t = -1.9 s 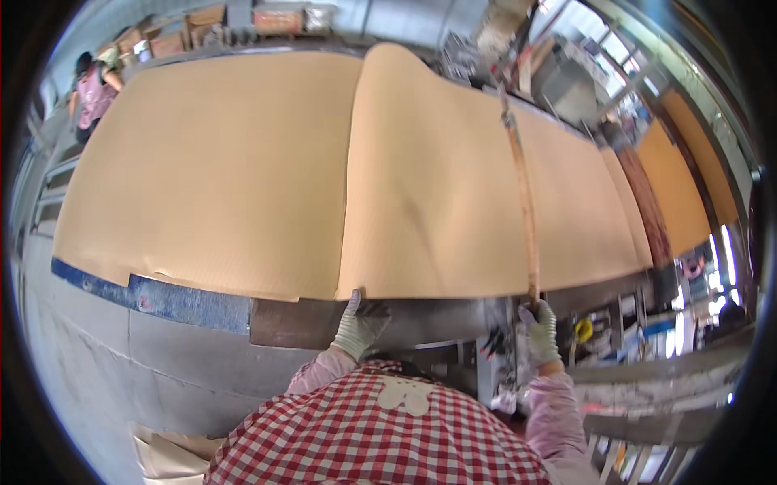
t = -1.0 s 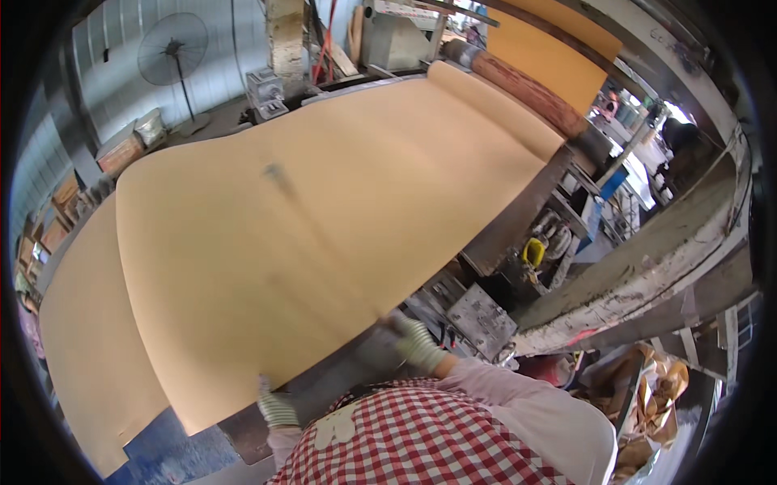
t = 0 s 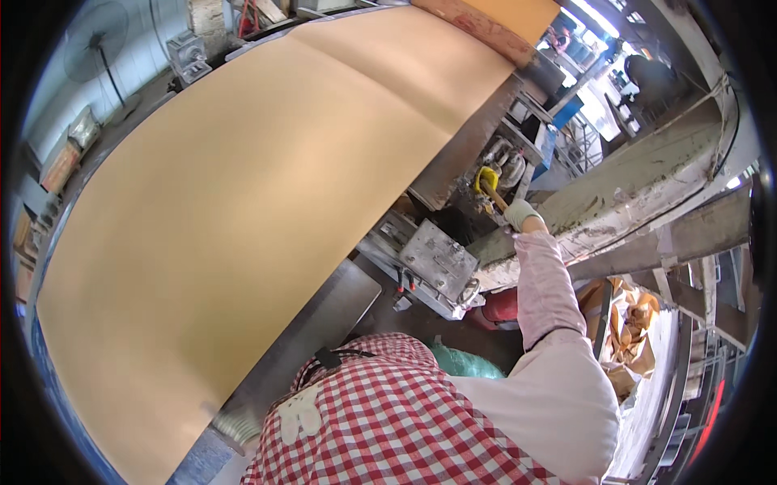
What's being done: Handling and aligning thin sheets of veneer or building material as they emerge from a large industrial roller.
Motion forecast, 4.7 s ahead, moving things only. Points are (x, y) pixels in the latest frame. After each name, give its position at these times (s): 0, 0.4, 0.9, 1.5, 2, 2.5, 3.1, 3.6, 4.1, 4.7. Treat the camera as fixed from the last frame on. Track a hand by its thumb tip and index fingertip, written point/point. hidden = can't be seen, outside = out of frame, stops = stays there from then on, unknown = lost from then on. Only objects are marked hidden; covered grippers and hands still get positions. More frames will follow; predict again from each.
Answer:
long wooden-handled knife: (493, 194) (509, 165) (285, 90) (188, 106) (369, 386) (267, 175) (191, 239) (179, 298) (193, 257) (182, 263)
continuous tan sheet: (249, 200) (217, 217) (186, 218) (144, 238) (239, 232) (203, 244) (108, 282) (145, 276) (148, 262) (175, 254)
left hand: (202, 403)/(209, 386) (213, 383)/(218, 367) (212, 399)/(218, 380) (187, 427)/(189, 411) (171, 442)/(171, 432) (224, 379)/(227, 368) (122, 415)/(117, 407) (181, 403)/(175, 404) (120, 454)/(111, 454) (152, 480)/(150, 463)
right hand: (505, 213)/(507, 216) (511, 205)/(512, 208) (332, 123)/(339, 122) (221, 106)/(224, 102) (484, 447)/(493, 427) (377, 280)/(383, 277) (267, 287)/(277, 281) (279, 335)/(284, 322) (284, 322)/(297, 313) (276, 327)/(284, 325)

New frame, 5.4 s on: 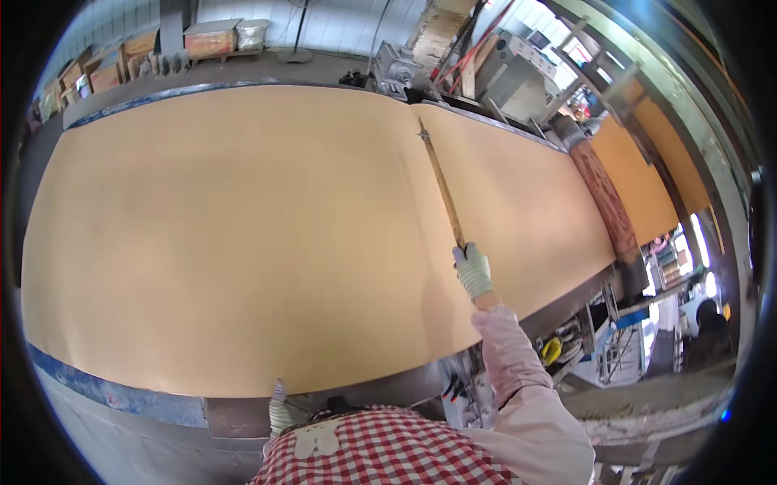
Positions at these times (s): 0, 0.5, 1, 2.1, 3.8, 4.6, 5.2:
long wooden-handled knife: (443, 188) (392, 110) (396, 341) (369, 262) (386, 265) (428, 119) (454, 358)
continuous tan sheet: (328, 230) (309, 187) (276, 293) (441, 228) (363, 248) (343, 192) (333, 299)
left hand: (261, 383)/(273, 370) (179, 392)/(188, 383) (122, 370)/(129, 363) (362, 368)/(346, 365) (281, 373)/(305, 369) (262, 378)/(271, 369) (147, 362)/(155, 353)
right hand: (454, 249)/(460, 254) (402, 135)/(408, 134) (487, 403)/(480, 397) (388, 337)/(397, 337) (408, 362)/(409, 359) (441, 141)/(445, 142) (524, 412)/(523, 415)

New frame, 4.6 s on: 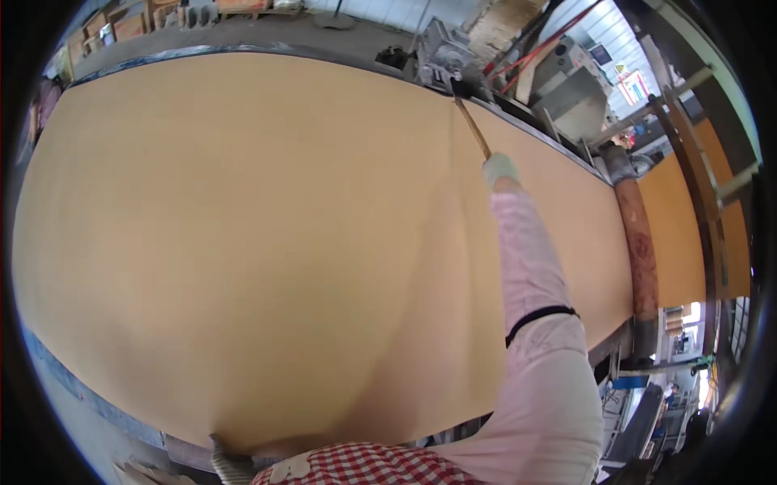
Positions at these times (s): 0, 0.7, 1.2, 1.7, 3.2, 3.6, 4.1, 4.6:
long wooden-handled knife: (474, 129) (431, 472) (498, 435) (426, 319) (371, 353) (408, 352) (519, 256) (471, 119)
continuous tan sheet: (334, 236) (298, 392) (440, 386) (465, 303) (426, 344) (385, 327) (376, 289) (354, 238)
left hand: (219, 436)/(230, 420) (115, 372)/(122, 363) (192, 414)/(186, 409) outside (186, 422)/(205, 402) (269, 428)/(278, 412) (264, 442)/(277, 424) (176, 438)/(186, 426)
right hand: (484, 162)/(489, 163) outside outside (407, 393)/(416, 392) (381, 449)/(388, 441) (400, 443)/(400, 437) (508, 326)/(509, 331) (485, 153)/(490, 152)

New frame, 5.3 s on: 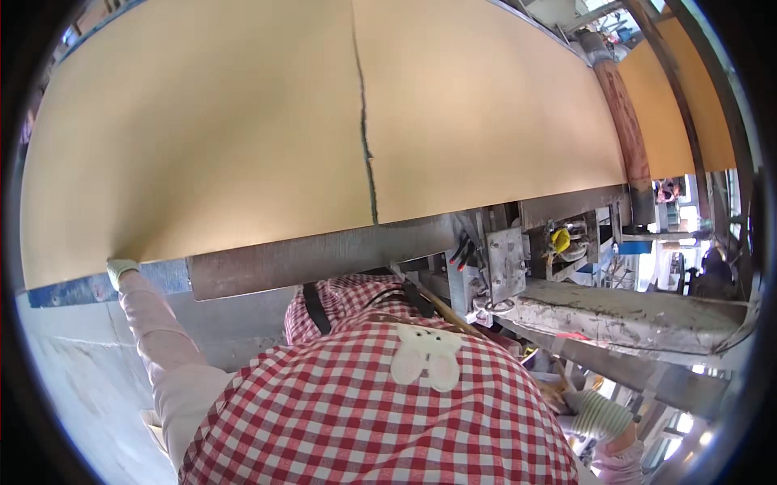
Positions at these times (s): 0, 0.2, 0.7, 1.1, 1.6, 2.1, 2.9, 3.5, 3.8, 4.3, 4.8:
long wooden-handled knife: (467, 325) (537, 194) (449, 99) (373, 57) (364, 100) (378, 102) (495, 93) outside outside (506, 292) (529, 108)
continuous tan sheet: (486, 109) (486, 109) (499, 80) (457, 61) (465, 79) (464, 73) (421, 53) (401, 27) (393, 19) (512, 116) (478, 95)
cut tan sheet: hidden hidden hidden hidden hidden hidden hidden hidden hidden (218, 124) (142, 105)
left hand: (112, 248)/(115, 255) (164, 238)/(166, 227) (467, 113)/(446, 104) (141, 209)/(153, 173) (257, 200)/(266, 194) (313, 188)/(319, 179) (257, 211)/(274, 199) (293, 227)/(305, 225) (212, 246)/(221, 231) (133, 245)/(143, 236) (347, 218)/(368, 219)
right hand: (558, 404)/(561, 400) (555, 329)/(557, 328) (447, 173)/(454, 179) (407, 166)/(414, 166) (407, 213)/(414, 204) (416, 216)/(419, 213) (499, 182)/(498, 181) (490, 12)/(494, 14) (491, 17)/(493, 21) (582, 360)/(577, 355) (533, 223)/(533, 222)

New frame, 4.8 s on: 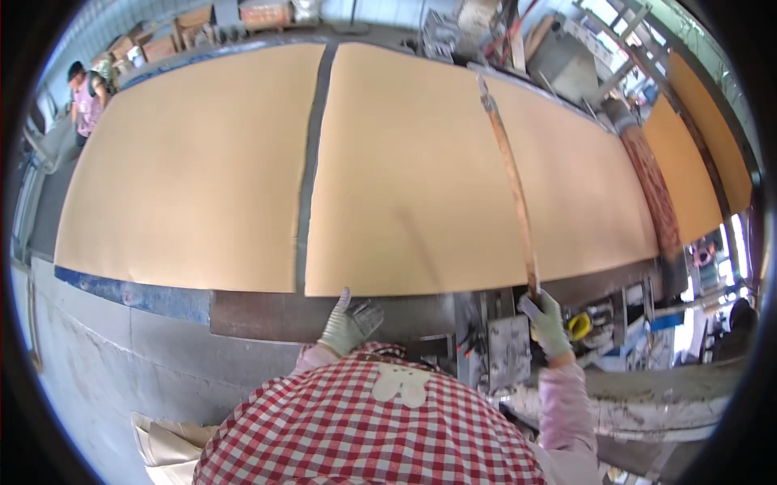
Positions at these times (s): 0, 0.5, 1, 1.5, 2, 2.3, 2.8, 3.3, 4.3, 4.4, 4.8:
long wooden-handled knife: (515, 188) (409, 176) (355, 211) (375, 203) (405, 200) (430, 184) (505, 156) (472, 72) (489, 310) (512, 234) (476, 184)
continuous tan sheet: (461, 182) (489, 153) (479, 172) (466, 174) (457, 163) (433, 162) (426, 119) (403, 95) (467, 187) (467, 187) (474, 164)
cut tan sheet: hidden hidden hidden hidden hidden hidden hidden hidden (223, 174) (211, 164) (211, 164)
left hand: (347, 290)/(368, 295) (228, 257)/(232, 250) (328, 281)/(342, 276) (363, 272)/(379, 269) (297, 267)/(312, 260) (368, 273)/(377, 268) (291, 276)/(306, 269) (309, 262)/(321, 264) (186, 266)/(174, 266) (277, 284)/(288, 283) (321, 187)/(320, 180)
right hand: (523, 300)/(524, 299) (419, 258)/(425, 257) (392, 304)/(403, 299) (402, 304)/(411, 298) (424, 298)/(430, 300) (435, 286)/(437, 289) (512, 219)/(516, 227) (486, 88)/(490, 89) (554, 414)/(557, 413) (545, 357)/(549, 354) (482, 258)/(490, 262)

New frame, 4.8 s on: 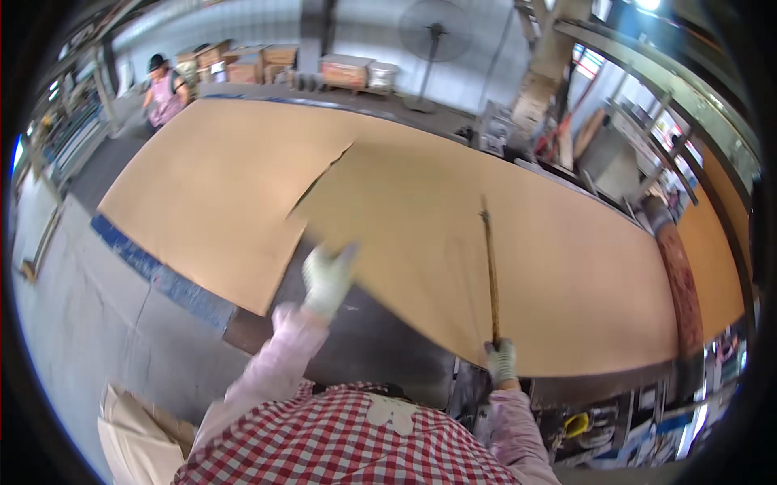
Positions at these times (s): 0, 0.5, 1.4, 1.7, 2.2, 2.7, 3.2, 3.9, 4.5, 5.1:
long wooden-handled knife: (492, 274) (442, 230) (425, 265) (425, 271) (475, 266) (532, 213) (488, 172) (431, 442) (467, 271) (392, 235)
continuous tan sheet: (492, 255) (424, 229) (454, 261) (449, 256) (443, 242) (442, 207) (414, 198) (471, 272) (495, 255) (424, 238)
cut tan sheet: hidden hidden hidden hidden hidden hidden hidden (268, 226) (209, 193) (209, 193)
left hand: (349, 250)/(350, 245) (225, 241)/(244, 227) (337, 319)/(346, 323) (291, 308)/(309, 307) (328, 325)/(338, 326) (305, 327)/(322, 327) (266, 317)/(278, 316) (187, 273)/(187, 277) (379, 278)/(375, 257) (315, 323)/(326, 321)
right hand: (485, 343)/(493, 348) (429, 324)/(432, 325) (419, 360)/(421, 359) (433, 367)/(437, 365) (467, 346)/(467, 349) (536, 253)/(541, 260) (507, 200)/(511, 204) outside (457, 341)/(465, 348) (403, 335)/(408, 338)

